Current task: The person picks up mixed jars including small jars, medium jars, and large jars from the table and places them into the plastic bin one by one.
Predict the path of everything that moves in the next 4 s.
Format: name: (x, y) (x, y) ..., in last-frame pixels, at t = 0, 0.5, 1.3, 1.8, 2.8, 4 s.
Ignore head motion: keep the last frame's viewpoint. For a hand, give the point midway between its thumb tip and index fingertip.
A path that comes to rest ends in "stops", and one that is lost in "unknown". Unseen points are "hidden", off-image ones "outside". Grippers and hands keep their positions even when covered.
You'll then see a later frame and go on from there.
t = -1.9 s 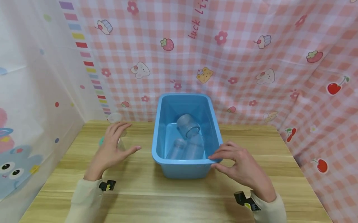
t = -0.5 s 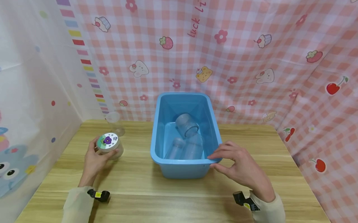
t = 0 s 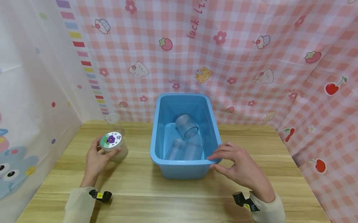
wide clear jar with grape-label lid: (114, 146) (118, 143) (122, 129) (122, 120) (146, 109) (176, 130)
left hand: (114, 140) (119, 136) (123, 125) (124, 116) (147, 107) (165, 107)

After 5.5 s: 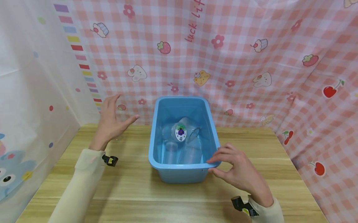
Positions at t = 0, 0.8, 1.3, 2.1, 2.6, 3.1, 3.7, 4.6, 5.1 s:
slim clear jar with translucent white lid: (114, 127) (114, 127) (114, 127) (114, 128) (114, 128) (116, 128) (124, 120) (138, 115) (144, 115)
left hand: (131, 105) (117, 108) (115, 113) (116, 121) (114, 122) (115, 121) (126, 113) (139, 110) (146, 111)

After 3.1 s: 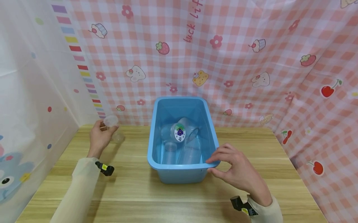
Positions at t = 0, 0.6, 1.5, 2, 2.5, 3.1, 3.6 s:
slim clear jar with translucent white lid: (115, 129) (123, 121) (137, 115) (143, 115) (153, 120) (162, 127) (169, 155)
left hand: (114, 121) (125, 113) (138, 110) (144, 111) (154, 116) (164, 124) (160, 121)

